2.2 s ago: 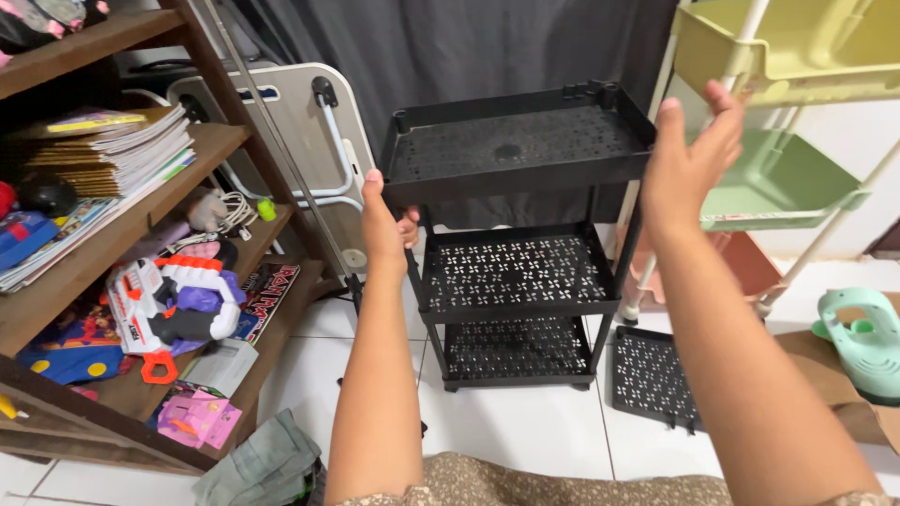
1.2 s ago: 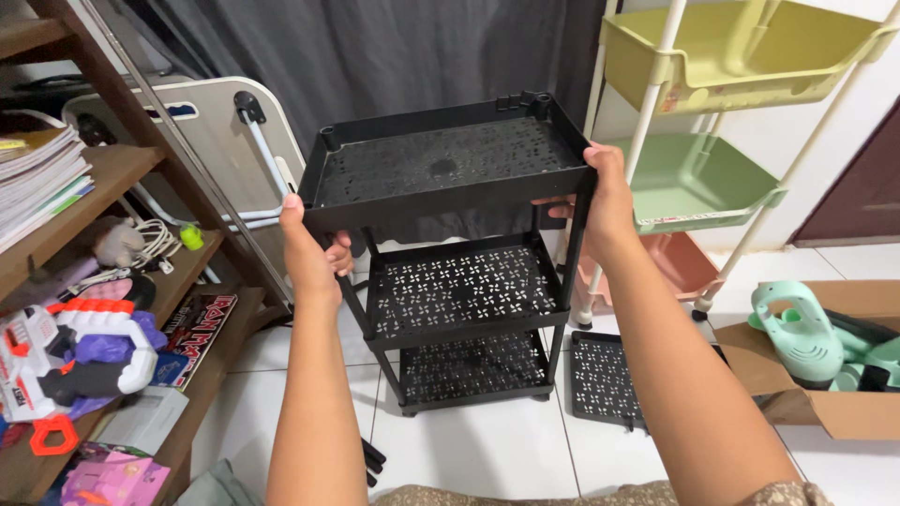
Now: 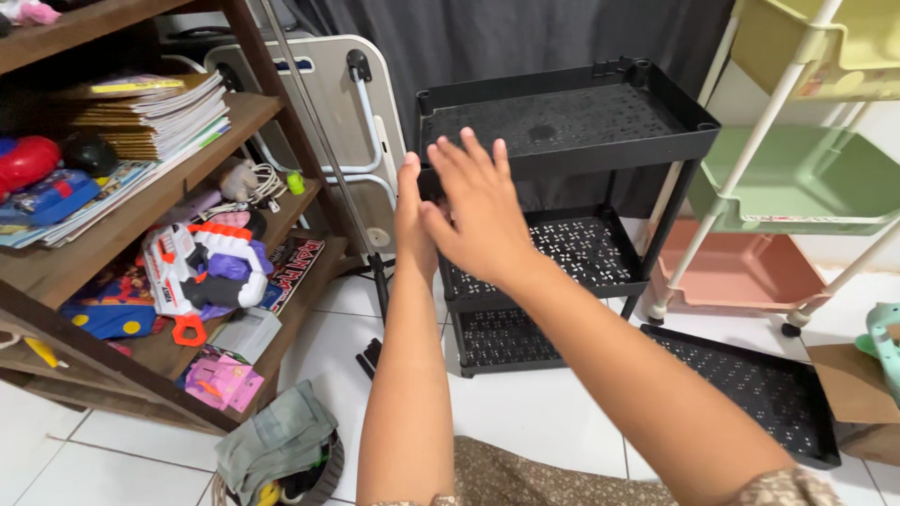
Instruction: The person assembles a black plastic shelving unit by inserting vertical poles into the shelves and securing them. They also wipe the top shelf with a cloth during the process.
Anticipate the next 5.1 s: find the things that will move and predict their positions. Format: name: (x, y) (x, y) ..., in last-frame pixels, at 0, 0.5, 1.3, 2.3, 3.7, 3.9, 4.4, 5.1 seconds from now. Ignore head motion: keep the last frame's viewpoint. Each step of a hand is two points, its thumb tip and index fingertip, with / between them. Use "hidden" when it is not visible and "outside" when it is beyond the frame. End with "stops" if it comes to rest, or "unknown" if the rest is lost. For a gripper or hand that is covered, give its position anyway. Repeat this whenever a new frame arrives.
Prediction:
black plastic shelving cart: (551, 218) (544, 220) (526, 219) (522, 219) (443, 319) stops
pale green cloth: (274, 439) (274, 439) (274, 439) (274, 439) (252, 466) (258, 461) (240, 445) (212, 217)
left hand: (406, 159)/(437, 163) (408, 201)/(430, 203) (422, 147)/(442, 135) (423, 151)/(441, 141) (313, 469)/(301, 412) (307, 459)/(301, 413) (279, 433)/(277, 414) (301, 145)/(265, 128)
right hand: (427, 208)/(432, 147) (450, 199)/(461, 179) (573, 152)/(609, 178) (585, 147)/(606, 177) (361, 430)/(341, 391) (364, 397)/(349, 361) (484, 241)/(489, 213) (540, 242)/(528, 202)

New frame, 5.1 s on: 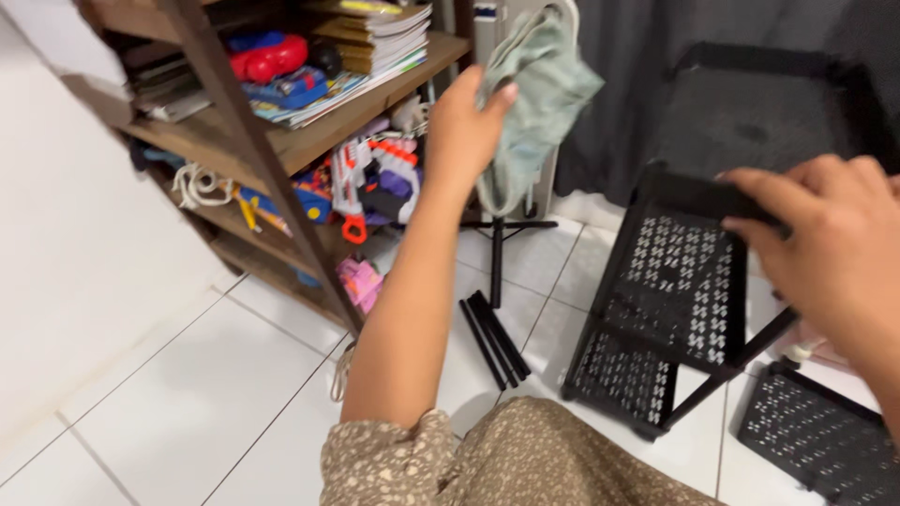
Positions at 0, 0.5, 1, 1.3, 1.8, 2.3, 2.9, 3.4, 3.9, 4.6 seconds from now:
black plastic shelving cart: (703, 253) (703, 253) (722, 278) (723, 283) (734, 278) (732, 293) (728, 284) (734, 283) (718, 286) (722, 281)
pale green cloth: (534, 101) outside (791, 110) (772, 121) (768, 108) (762, 124) (755, 126) (756, 123) (756, 130) (777, 141)
left hand: (516, 83)/(486, 63) outside (664, 85)/(651, 98) (675, 84)/(654, 119) (675, 92)/(663, 124) (667, 100)/(656, 128) (663, 100)/(655, 130) (672, 94)/(660, 127) (663, 96)/(655, 121) (664, 96)/(650, 124)
right hand: (733, 221)/(737, 178) outside (719, 120)/(764, 70) (701, 143)/(729, 82) (704, 120)/(699, 87) (703, 124)/(690, 95) (686, 120)/(698, 89) (690, 103)/(687, 85) (690, 125)/(676, 115) (695, 221)/(657, 207)

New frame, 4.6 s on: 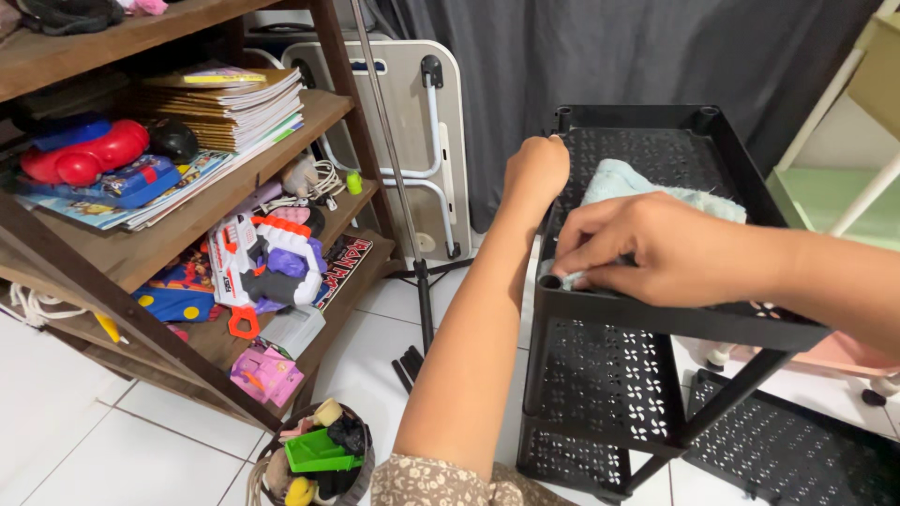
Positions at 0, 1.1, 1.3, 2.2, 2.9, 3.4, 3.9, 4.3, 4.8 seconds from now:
black plastic shelving cart: (640, 316) (637, 281) (643, 288) (622, 281) (627, 289) (635, 310) (638, 310) (633, 314) (627, 300)
pale green cloth: (647, 204) (739, 203) (739, 203) (731, 177) (614, 178) (644, 187) (597, 141) (575, 144) (702, 197)
left hand: (553, 132)/(548, 158) (572, 154)/(557, 147) (603, 162)/(589, 160) (834, 211)/(826, 149) (674, 148)/(652, 118) (706, 180)/(692, 113) (654, 153)/(639, 137) (622, 149)/(621, 123) (706, 195)/(755, 157)
right hand: (588, 286)/(549, 274) (845, 239)/(799, 250) (878, 202)/(808, 204) outside/(827, 155) (869, 147)/(838, 169) (799, 171)/(812, 165) (776, 175)/(764, 153) (775, 179)/(766, 156) (782, 181)/(762, 158)

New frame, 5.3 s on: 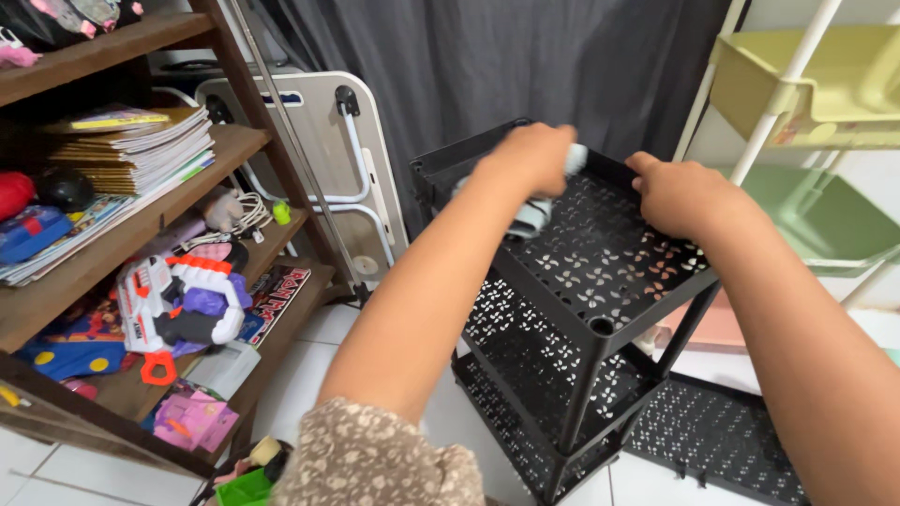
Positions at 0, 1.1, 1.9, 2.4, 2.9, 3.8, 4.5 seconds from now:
black plastic shelving cart: (555, 309) (561, 303) (506, 346) stops
pale green cloth: (532, 194) (403, 119) (223, 459) outside outside stops
black plastic pole: (367, 436) (367, 436) (367, 436) (367, 436) outside (301, 459) (284, 328)
left hand: (551, 180)/(561, 150) (400, 119)/(401, 65) (242, 429)/(217, 397) (287, 480)/(235, 459) (345, 443)/(345, 428) (396, 473)/(393, 468) (397, 344)/(374, 315)
right hand: (640, 184)/(632, 163) (637, 188)/(633, 161) (265, 464)/(205, 404) (337, 496)/(293, 445) (400, 463)/(371, 411) (420, 475)/(400, 427) (397, 230)/(386, 169)

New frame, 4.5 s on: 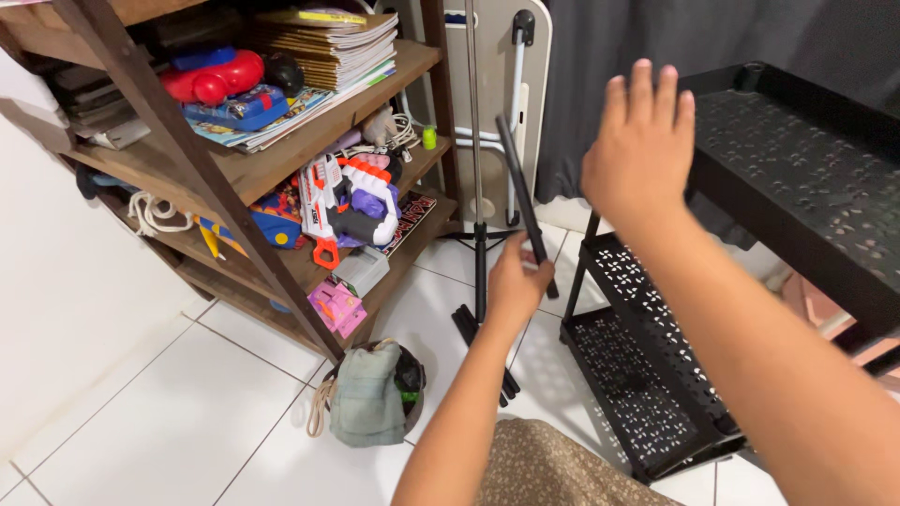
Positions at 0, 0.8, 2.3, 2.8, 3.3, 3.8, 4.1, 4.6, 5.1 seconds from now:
black plastic shelving cart: (731, 274) (729, 286) (732, 294) (733, 294) (731, 288) (729, 288) (735, 289) stops
black plastic pole: (526, 205) (588, 30) (627, 30) (628, 27) outside stops
left hand: (550, 265)/(529, 232) (600, 61)/(572, 9) (623, 75)/(621, 24) (622, 75)/(622, 35) outside outside/(650, 3) outside/(650, 2) outside/(649, 3) outside/(652, 16)
right hand: (603, 146)/(618, 76) (623, 158)/(633, 112) (625, 164)/(645, 132) (624, 162)/(646, 125) (627, 157)/(647, 120) (625, 159)/(645, 134) (619, 154)/(647, 141) (627, 154)/(650, 146) (628, 155)/(649, 146)

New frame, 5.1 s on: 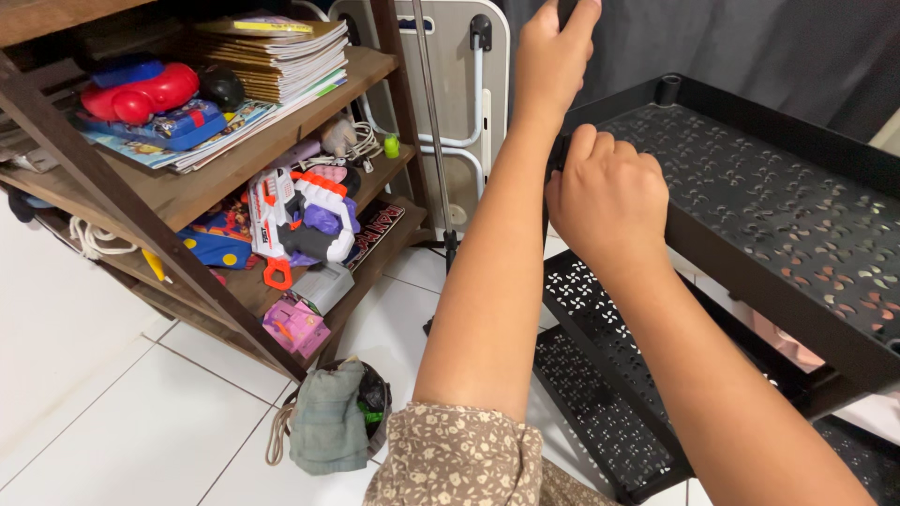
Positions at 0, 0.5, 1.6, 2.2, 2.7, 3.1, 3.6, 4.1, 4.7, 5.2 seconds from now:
black plastic shelving cart: (696, 302) (692, 306) (690, 308) (696, 307) (674, 297) stops
black plastic pole: (567, 14) (562, 8) hidden (559, 11) (566, 53) (572, 87) stops
black plastic pole: hidden hidden hidden hidden hidden (449, 373) (449, 373) (440, 375) (444, 344) (507, 265)
left hand: outside/(589, 30) outside/(578, 23) outside outside/(581, 27) (524, 125)/(527, 110) (460, 300)/(461, 288) (453, 383)/(453, 366) (452, 384)/(449, 369) (465, 355)/(443, 341) (526, 299)/(521, 275)
right hand: (570, 173)/(588, 164) (564, 169)/(582, 168) (577, 169)/(585, 166) (570, 177)/(586, 170) (512, 223)/(545, 154) (470, 337)/(474, 283) (476, 375)/(465, 322) (476, 384)/(466, 331) (474, 386)/(485, 358) (519, 326)/(525, 284)

